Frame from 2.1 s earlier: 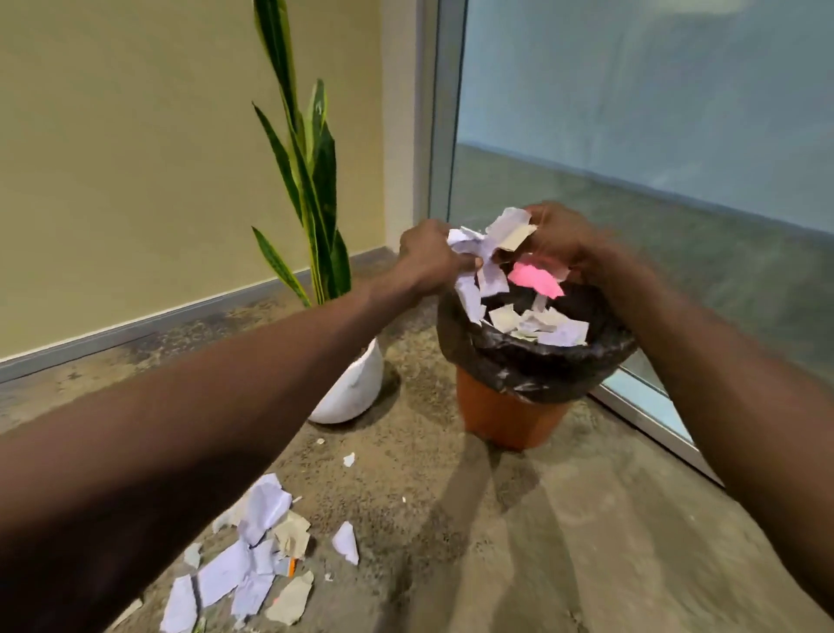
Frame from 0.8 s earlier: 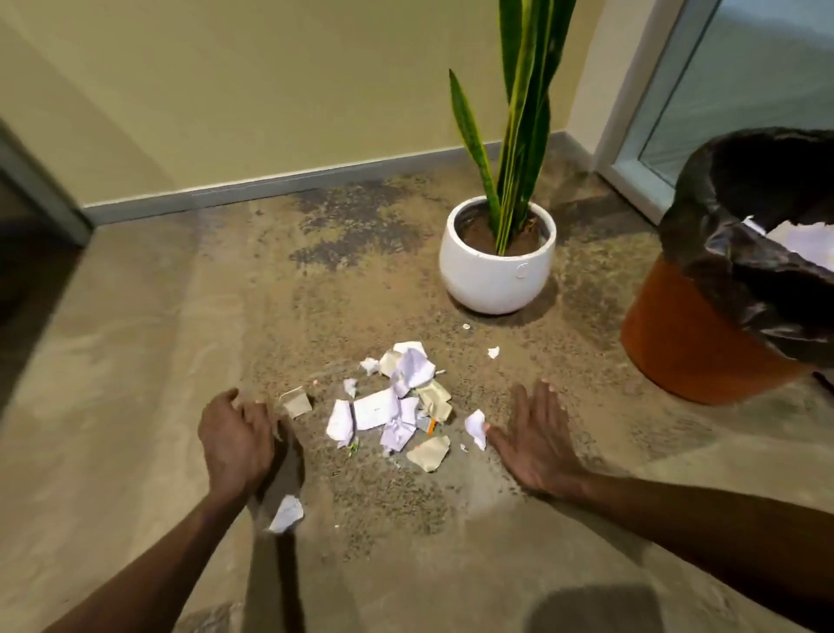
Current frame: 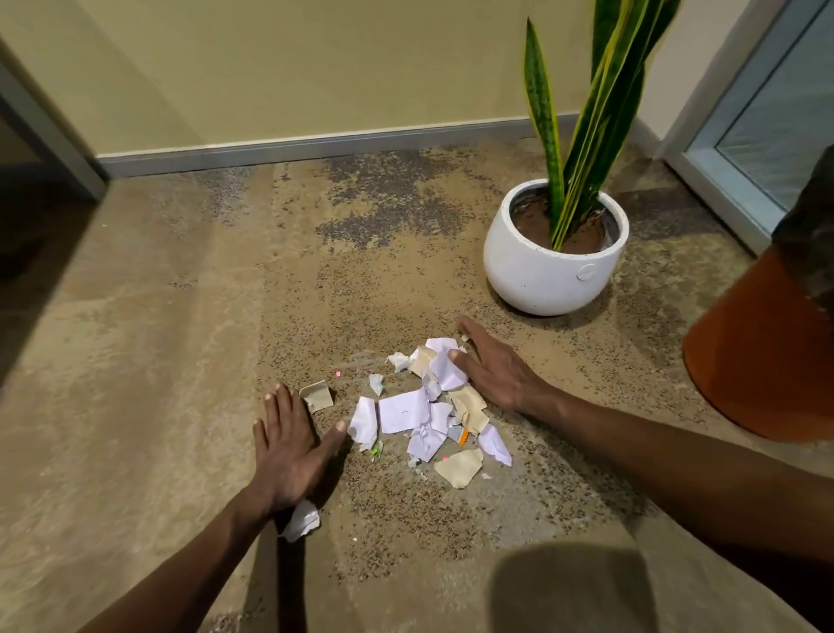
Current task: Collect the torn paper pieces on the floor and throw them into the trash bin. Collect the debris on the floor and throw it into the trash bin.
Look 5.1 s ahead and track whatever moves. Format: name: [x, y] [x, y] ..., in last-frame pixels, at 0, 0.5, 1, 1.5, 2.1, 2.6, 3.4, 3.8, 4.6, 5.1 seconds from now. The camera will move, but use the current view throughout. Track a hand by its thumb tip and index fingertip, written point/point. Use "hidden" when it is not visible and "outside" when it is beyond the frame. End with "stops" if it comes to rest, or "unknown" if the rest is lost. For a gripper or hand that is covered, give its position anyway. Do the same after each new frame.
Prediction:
bunch of white and beige torn paper: [425, 407] [417, 422] [404, 449] [396, 436] [384, 454] [396, 427] [800, 196] outside outside outside
left hand: [342, 425]/[293, 385] [320, 347]/[321, 334] [334, 514]/[302, 415] [407, 505]/[333, 398] [382, 485]/[364, 450] [371, 445]/[375, 445] outside/[823, 192] outside [803, 148]/[823, 204] [353, 428]/[329, 422]
right hand: [452, 355]/[462, 318] [400, 366]/[404, 334] [449, 429]/[451, 359] [419, 486]/[419, 373] [393, 474]/[381, 426] [398, 424]/[399, 415] [819, 201]/[827, 162] outside outside [534, 467]/[551, 402]

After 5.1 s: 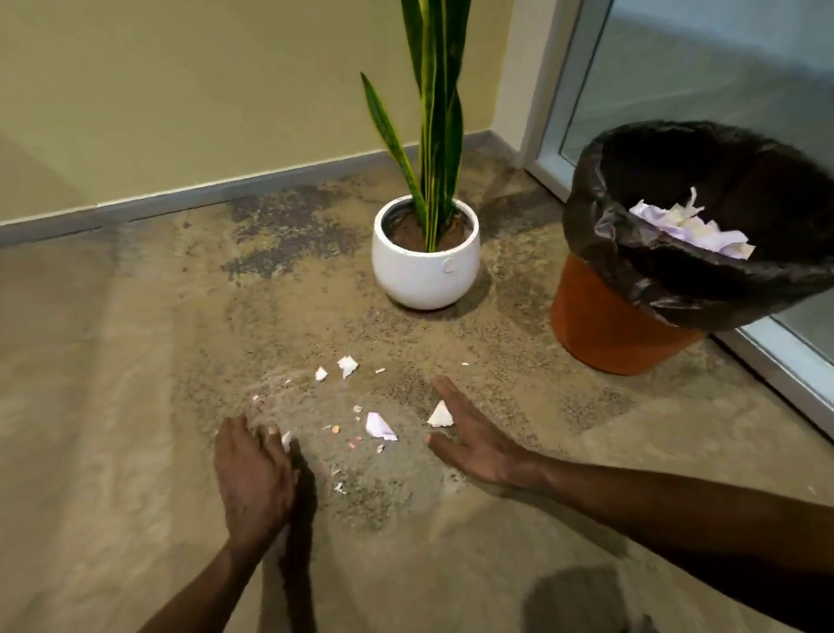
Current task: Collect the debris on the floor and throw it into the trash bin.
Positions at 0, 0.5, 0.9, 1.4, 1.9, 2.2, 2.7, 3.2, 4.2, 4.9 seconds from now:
bunch of small paper scraps: [365, 418] [332, 411] [337, 425] [320, 440] [321, 449] [330, 440] [327, 443] [286, 464] [289, 398] [233, 421]
left hand: [265, 436]/[244, 436] [325, 427]/[289, 397] [288, 407]/[277, 383] [260, 398]/[275, 384] [265, 412]/[280, 410] [319, 438]/[319, 401] [287, 479]/[264, 442] [249, 469]/[253, 444] unknown
right hand: [428, 433]/[438, 378] [341, 429]/[343, 378] [339, 398]/[336, 349] [327, 410]/[308, 383] [339, 433]/[326, 394] [330, 449]/[322, 399] [353, 494]/[350, 402] [290, 479]/[293, 464] [292, 394]/[283, 389] [275, 435]/[270, 391]

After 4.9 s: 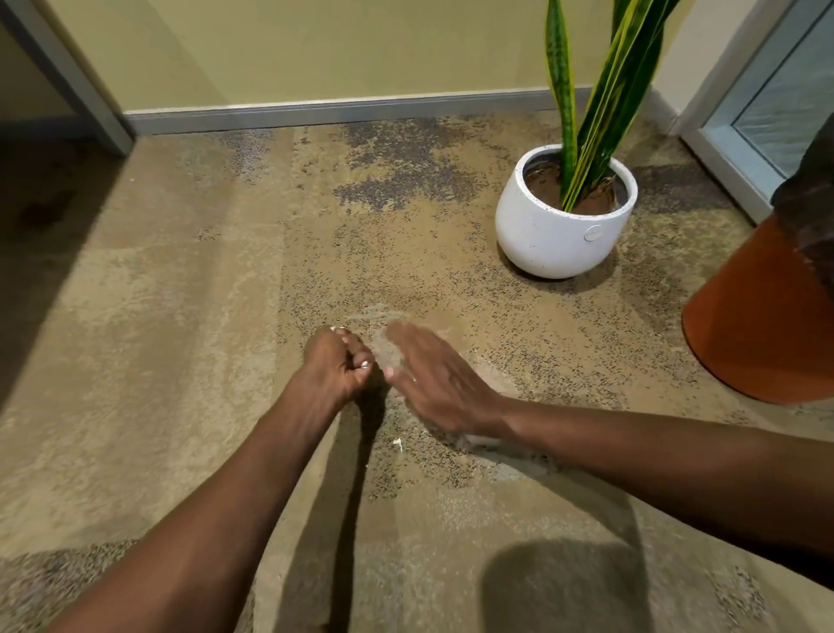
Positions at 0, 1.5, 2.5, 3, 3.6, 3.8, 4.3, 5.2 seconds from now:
bunch of small paper scraps: [344, 347] [299, 364] stops
tiny pink and white debris bits: [397, 445] [437, 386] [432, 393] stops
left hand: [344, 339]/[342, 337] [295, 354]/[295, 367] stops
right hand: [386, 371]/[385, 327] [366, 455]/[355, 392] [326, 439]/[336, 449] [416, 367]/[427, 382] [429, 356]/[432, 376] [410, 347]/[417, 361] [422, 399]/[413, 385] [431, 391]/[441, 403]

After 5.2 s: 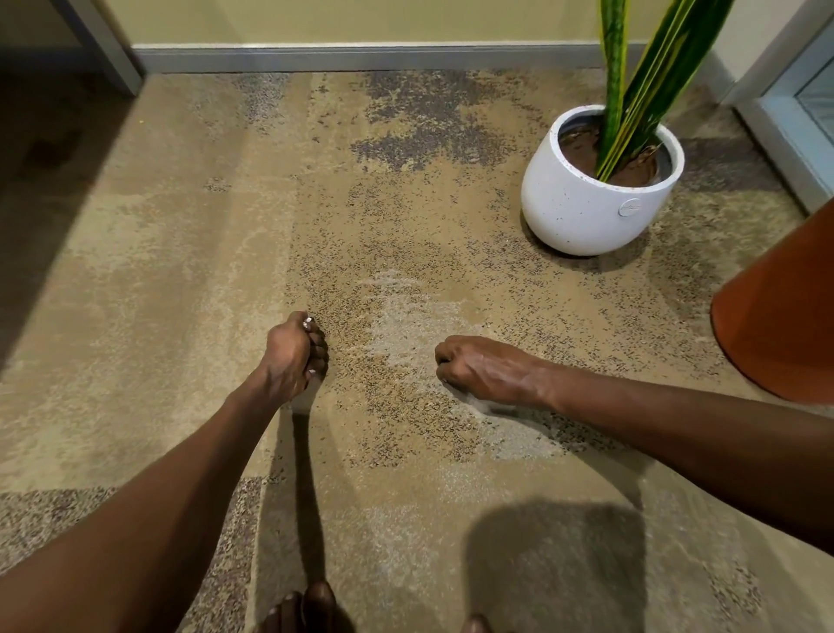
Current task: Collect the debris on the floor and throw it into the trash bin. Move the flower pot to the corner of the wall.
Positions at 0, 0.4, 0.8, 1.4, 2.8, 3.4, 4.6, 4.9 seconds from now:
bunch of small paper scraps: [308, 324] [308, 324] [309, 325] [439, 272] hidden hidden hidden hidden
tiny pink and white debris bits: [443, 369] [450, 365] [442, 374] [521, 278] hidden hidden hidden hidden
left hand: [304, 318]/[305, 331] [304, 318]/[307, 331] [304, 317]/[308, 331] [436, 263]/[439, 273] outside [777, 100]/[791, 109] [559, 208]/[583, 180] [559, 192]/[583, 166]
right hand: [439, 364]/[449, 376] [459, 360]/[455, 360] [440, 367]/[456, 386] [519, 280]/[521, 280] outside outside [613, 208]/[611, 189] [613, 193]/[609, 174]

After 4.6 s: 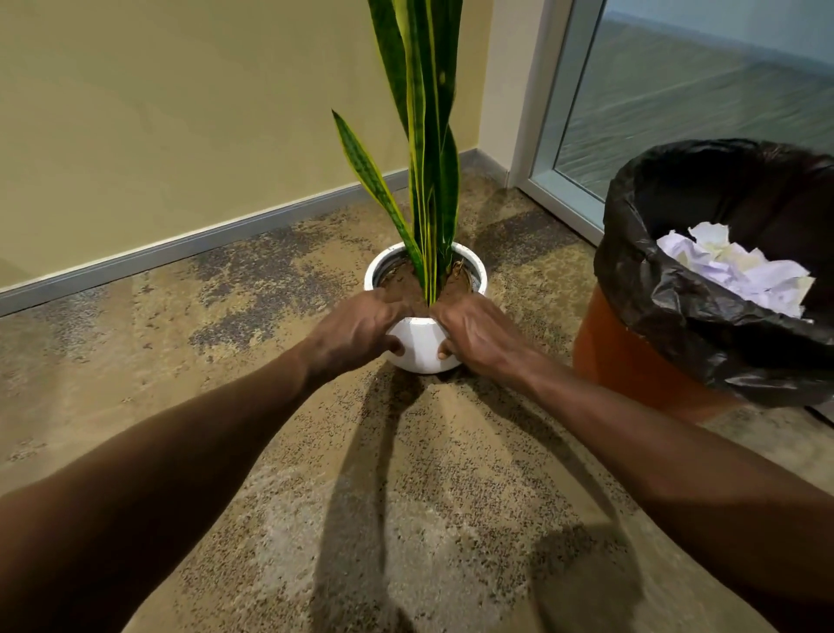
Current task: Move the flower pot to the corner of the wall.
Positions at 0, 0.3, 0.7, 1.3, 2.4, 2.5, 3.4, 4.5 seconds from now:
white flower pot with snake plant: [425, 308] [422, 300] [402, 88] hidden hidden outside [480, 115] [470, 142]
left hand: [399, 349]/[409, 316] [392, 337]/[403, 307] [337, 182]/[362, 150] unknown
right hand: [445, 334]/[435, 319] [437, 326]/[427, 308] [466, 164]/[448, 128] unknown

